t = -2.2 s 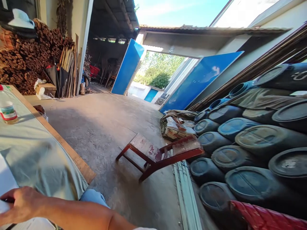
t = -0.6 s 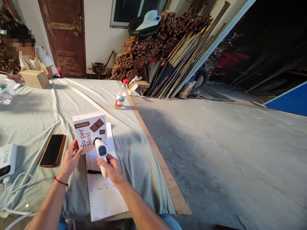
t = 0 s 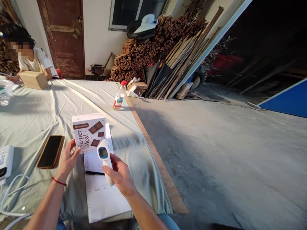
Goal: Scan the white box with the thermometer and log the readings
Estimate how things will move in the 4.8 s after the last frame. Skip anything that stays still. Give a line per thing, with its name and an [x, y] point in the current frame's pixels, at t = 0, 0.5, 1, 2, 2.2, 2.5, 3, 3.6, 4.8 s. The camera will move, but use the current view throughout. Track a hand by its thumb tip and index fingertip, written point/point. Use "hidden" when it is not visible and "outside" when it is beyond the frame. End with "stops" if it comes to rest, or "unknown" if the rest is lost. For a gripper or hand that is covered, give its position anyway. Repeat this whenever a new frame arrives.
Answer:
white Super Meal box: [90, 134] [87, 135] [91, 143] [89, 147] [91, 148] [92, 142] stops
white and blue infrared thermometer: [105, 159] [110, 156] [118, 160] [121, 163] stops
black pen: [96, 173] [96, 173] [96, 173] [89, 191] [86, 198] [98, 179] [99, 180] [96, 182] [97, 184]
left hand: [81, 147]/[78, 139] [82, 148]/[79, 142] [82, 158]/[79, 147] [80, 165]/[77, 164] [80, 167]/[78, 165] [83, 166]/[84, 162] [89, 178]/[90, 166] stops
right hand: [102, 166]/[101, 157] [113, 166]/[113, 155] [118, 168]/[119, 164] unknown

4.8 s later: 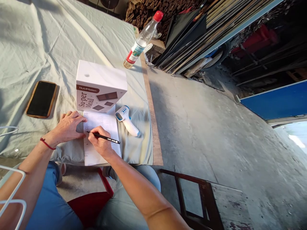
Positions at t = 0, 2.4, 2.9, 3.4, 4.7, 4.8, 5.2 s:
white Super Meal box: [99, 89] [98, 95] [100, 97] [95, 84] [98, 77] stops
white and blue infrared thermometer: [127, 121] [127, 121] [127, 121] [121, 115] [110, 108] [110, 108] [117, 111]
black pen: [104, 137] [101, 133] [100, 130] stops
left hand: [84, 134]/[85, 123] [81, 116]/[78, 97] [81, 117]/[78, 97] [87, 107]/[82, 98] [88, 96]/[84, 92] stops
right hand: [90, 134]/[92, 136] [109, 134]/[108, 132] unknown

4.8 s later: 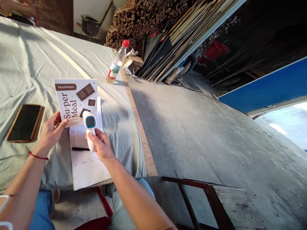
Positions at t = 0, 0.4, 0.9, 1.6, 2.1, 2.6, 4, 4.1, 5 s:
white Super Meal box: [77, 102] [78, 102] [83, 104] [86, 110] stops
white and blue infrared thermometer: [90, 128] [95, 132] [103, 131] [114, 138] stops
black pen: [83, 149] [83, 149] [83, 149] [89, 150] [104, 150] [96, 158] stops
left hand: [71, 118]/[69, 113] [71, 119]/[68, 112] [74, 122]/[65, 108] [69, 133]/[65, 133] [75, 152]/[75, 143] [74, 155]/[75, 144] stops
right hand: [88, 133]/[88, 136] [93, 135]/[91, 139] [105, 141]/[104, 132] [103, 152]/[102, 156] [86, 151]/[86, 149] [79, 156]/[79, 157] [79, 156]/[80, 157] [79, 156]/[80, 157] [81, 154]/[82, 155]

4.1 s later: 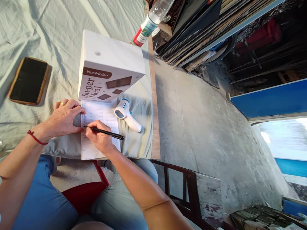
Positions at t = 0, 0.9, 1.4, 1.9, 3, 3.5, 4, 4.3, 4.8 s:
white Super Meal box: [108, 71] [108, 71] [108, 71] [108, 70] hidden [114, 50] [105, 53] [103, 53] [102, 54]
white and blue infrared thermometer: [127, 116] [127, 116] [127, 116] [127, 116] [119, 94] [122, 98] [113, 100] stops
black pen: [104, 132] [106, 132] [120, 121] [100, 121] stops
left hand: [81, 126]/[82, 115] [81, 127]/[82, 116] [80, 127]/[81, 115] [87, 98]/[84, 77] unknown
right hand: [88, 128]/[88, 129] [91, 127]/[91, 128] [100, 123]/[100, 126] [110, 125]/[109, 121] [112, 97]/[109, 103] [116, 102]/[109, 102] [109, 107]/[104, 107] stops

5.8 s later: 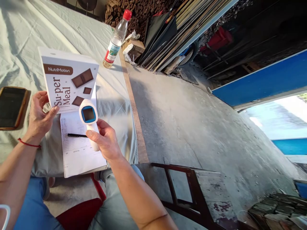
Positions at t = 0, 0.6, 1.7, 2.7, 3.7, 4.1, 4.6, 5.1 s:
white Super Meal box: [70, 81] [69, 90] stops
white and blue infrared thermometer: [91, 123] [104, 123] [104, 123] [104, 123] [104, 123] [104, 123] [104, 123] [105, 120]
black pen: [80, 135] [80, 135] [83, 150] [81, 152] [82, 151] [80, 154] [79, 136] [75, 134]
left hand: [64, 109]/[48, 95] [56, 115]/[52, 116] [65, 147]/[68, 134] [66, 148]/[67, 135] [64, 147]/[67, 135] [64, 148]/[67, 134] [45, 116]/[40, 105] unknown
right hand: [86, 131]/[87, 121] [99, 133]/[99, 128] [67, 147]/[69, 149] [69, 148]/[70, 149] [71, 146]/[71, 147] [72, 146]/[72, 147] [96, 137]/[92, 137] [107, 127]/[109, 121]

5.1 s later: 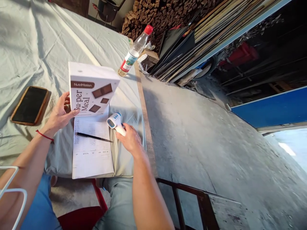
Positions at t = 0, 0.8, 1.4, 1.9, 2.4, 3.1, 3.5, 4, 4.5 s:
white Super Meal box: [89, 93] [89, 91] [90, 92] [87, 84] [92, 95] stops
white and blue infrared thermometer: [118, 125] [102, 123] [101, 124] [108, 123] [115, 126] [114, 129] stops
black pen: [94, 137] [94, 137] [94, 137] [94, 137] [94, 137] [115, 141] [100, 149] [96, 151] [97, 151]
right hand: [118, 133]/[120, 127] [102, 125]/[99, 130] [98, 129]/[96, 125] [103, 130]/[105, 121] [111, 134]/[112, 126] [98, 141]/[98, 141] [82, 148]/[83, 147] [80, 148]/[80, 150] [81, 148]/[81, 150]

